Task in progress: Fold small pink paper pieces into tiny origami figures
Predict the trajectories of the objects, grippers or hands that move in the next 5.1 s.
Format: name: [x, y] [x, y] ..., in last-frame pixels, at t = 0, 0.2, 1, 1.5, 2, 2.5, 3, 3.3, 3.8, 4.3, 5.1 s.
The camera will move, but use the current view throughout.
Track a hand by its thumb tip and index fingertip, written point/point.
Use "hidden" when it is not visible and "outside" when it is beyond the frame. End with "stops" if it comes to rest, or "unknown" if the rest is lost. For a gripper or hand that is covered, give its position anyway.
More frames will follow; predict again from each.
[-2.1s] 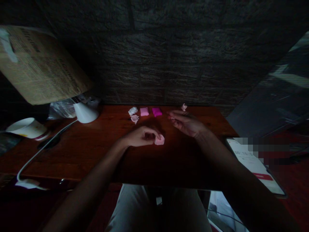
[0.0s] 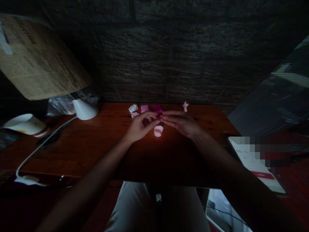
left hand: [159, 122]/[159, 117] [162, 126]/[163, 117] [163, 128]/[164, 122] [161, 121]/[159, 118] [160, 120]/[160, 119] [160, 117]/[161, 118] [160, 116]/[160, 114] [159, 117]/[157, 115] [160, 118]/[159, 119] stops
right hand: [164, 117]/[163, 113] [160, 120]/[158, 116] [159, 125]/[158, 116] [160, 123]/[158, 115] [157, 124]/[156, 115] [159, 118]/[157, 116] [158, 118]/[156, 118] [158, 118]/[157, 118] [158, 118]/[156, 118] [158, 117]/[157, 118] [158, 122]/[157, 118]

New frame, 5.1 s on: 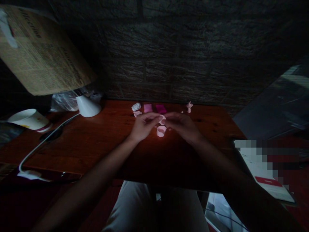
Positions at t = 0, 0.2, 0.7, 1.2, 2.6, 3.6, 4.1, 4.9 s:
left hand: [163, 118]/[163, 117] [161, 115]/[160, 115] [165, 121]/[162, 116] [163, 118]/[163, 113] [166, 121]/[166, 121] [163, 117]/[163, 114] [163, 118]/[164, 114] [152, 111]/[148, 95]
right hand: [161, 122]/[161, 118] [161, 122]/[162, 118] [162, 122]/[162, 119] [162, 121]/[160, 116] [163, 117]/[161, 119] [164, 117]/[164, 116] [163, 117]/[162, 115] [168, 120]/[166, 112]

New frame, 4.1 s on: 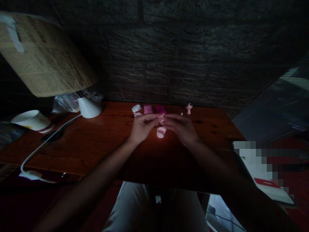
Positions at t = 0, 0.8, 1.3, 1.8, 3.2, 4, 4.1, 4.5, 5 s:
small thin pink paper piece: [162, 118] [166, 118] [170, 116] [171, 121] [169, 114] [167, 115] stops
left hand: [163, 119]/[163, 115] [152, 112]/[149, 97] [154, 99]/[155, 96] [155, 104]/[159, 103] [172, 119]/[172, 111] [167, 112]/[163, 113] [169, 114]/[166, 115] [169, 113]/[170, 113] [169, 113]/[169, 112]
right hand: [162, 119]/[162, 117] [168, 121]/[166, 114] [170, 115]/[166, 114] [171, 116]/[168, 120] [170, 113]/[169, 113] [165, 112]/[160, 119] [166, 111]/[162, 119] [165, 114]/[164, 116] [167, 114]/[167, 113]

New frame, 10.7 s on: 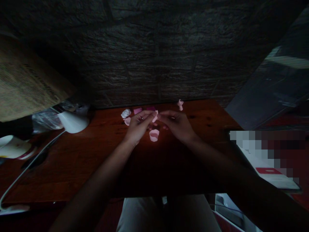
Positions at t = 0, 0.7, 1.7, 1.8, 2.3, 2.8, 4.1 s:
left hand: [158, 113]/[156, 114] [159, 114]/[158, 116] [164, 121]/[163, 120] [163, 120]/[163, 120] [161, 117]/[162, 121] [159, 116]/[160, 120] [163, 119]/[164, 122]
right hand: [155, 116]/[155, 118] [156, 117]/[155, 119] [157, 114]/[158, 118] [158, 113]/[158, 117] [158, 113]/[157, 115] [159, 113]/[158, 115] [159, 113]/[158, 111]

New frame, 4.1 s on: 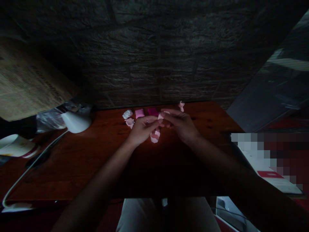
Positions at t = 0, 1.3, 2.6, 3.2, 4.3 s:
left hand: [164, 120]/[165, 123] [159, 115]/[159, 119] [159, 115]/[158, 114] [160, 118]/[157, 110] [159, 119]/[158, 114]
right hand: [160, 113]/[160, 111] [157, 117]/[157, 117] [157, 118]/[157, 119] [158, 117]/[157, 116] [156, 119]/[157, 120]

